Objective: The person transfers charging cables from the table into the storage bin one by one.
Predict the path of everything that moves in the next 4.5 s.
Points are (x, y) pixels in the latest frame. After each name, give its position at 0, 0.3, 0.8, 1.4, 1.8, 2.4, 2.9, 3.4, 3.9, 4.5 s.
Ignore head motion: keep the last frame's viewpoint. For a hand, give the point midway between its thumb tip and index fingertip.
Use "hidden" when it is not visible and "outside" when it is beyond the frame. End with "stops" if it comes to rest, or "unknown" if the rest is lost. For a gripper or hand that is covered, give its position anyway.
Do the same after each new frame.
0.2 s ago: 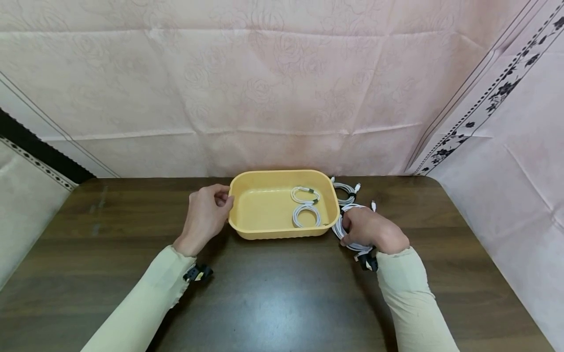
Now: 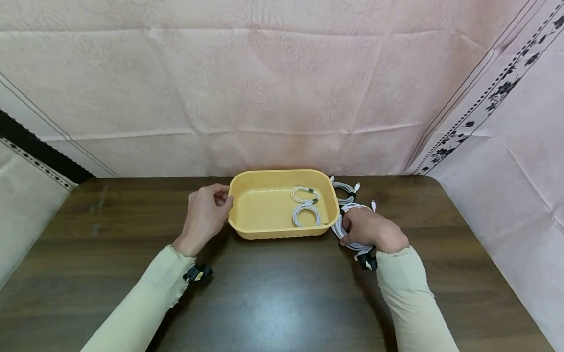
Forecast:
large coiled white cable with black straps: (354, 227) (354, 227) (354, 227) (355, 226) (356, 225) (359, 221) (360, 218) (360, 215) (361, 212) (362, 207)
right hand: (342, 241) (342, 242) (345, 241) (347, 241) (349, 240) (348, 238) (349, 234) (350, 232) (350, 228) (352, 224)

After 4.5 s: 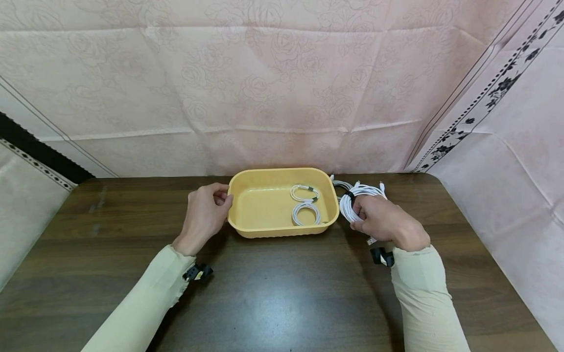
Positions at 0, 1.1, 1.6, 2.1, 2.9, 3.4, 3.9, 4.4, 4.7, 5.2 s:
large coiled white cable with black straps: (362, 205) (363, 198) (362, 195) (361, 192) (356, 188) (352, 186) (349, 184) (344, 180) stops
right hand: (352, 222) (354, 214) (355, 212) (352, 209) (347, 205) (345, 203) (342, 202) (336, 199) stops

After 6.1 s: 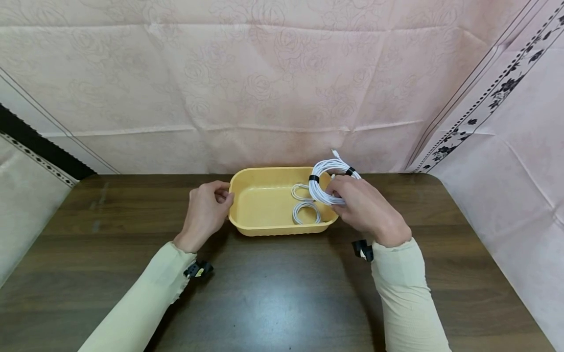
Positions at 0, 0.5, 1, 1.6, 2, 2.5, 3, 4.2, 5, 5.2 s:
large coiled white cable with black straps: (334, 182) (329, 183) (324, 183) (318, 184) (313, 185) (309, 186) (307, 186) (297, 187) (294, 187) (292, 187)
right hand: (329, 201) (326, 202) (323, 203) (317, 205) (314, 206) (310, 208) (309, 207) (300, 208) (295, 208) (295, 208)

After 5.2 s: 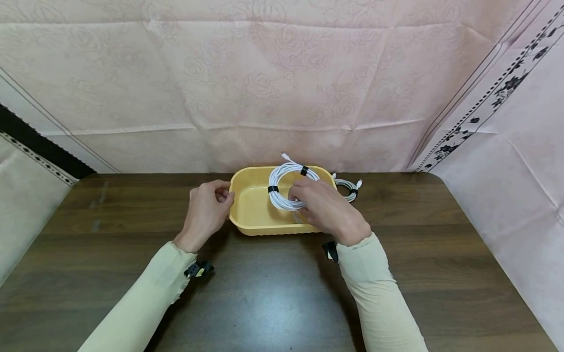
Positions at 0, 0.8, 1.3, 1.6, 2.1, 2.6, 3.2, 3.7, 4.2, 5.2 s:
large coiled white cable with black straps: (293, 187) (283, 192) (278, 196) (275, 197) (271, 200) (266, 202) stops
right hand: (296, 207) (289, 213) (285, 216) (284, 216) (280, 218) (278, 217) (276, 217) (273, 216) (271, 216) (265, 223)

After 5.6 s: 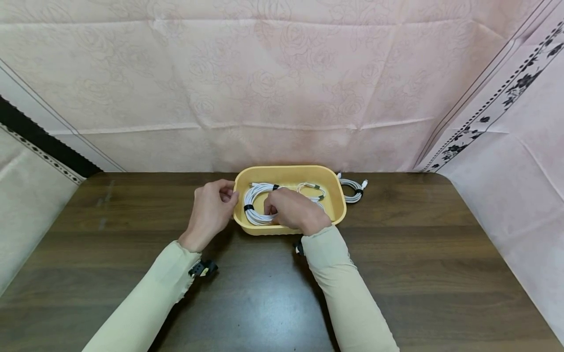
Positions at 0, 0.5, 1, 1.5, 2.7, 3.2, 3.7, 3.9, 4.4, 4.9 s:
right hand: (270, 221) (268, 218) (273, 211) (277, 204) (288, 193) (296, 189) (304, 186) (308, 185) (316, 182) (327, 178)

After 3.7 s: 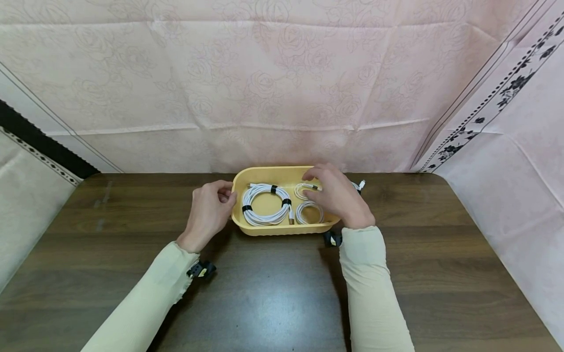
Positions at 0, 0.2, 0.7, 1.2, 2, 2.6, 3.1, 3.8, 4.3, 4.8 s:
right hand: (302, 187) (306, 185) (314, 182) (325, 178) (340, 183) (339, 192) (338, 193) (337, 196) (340, 192) (344, 189)

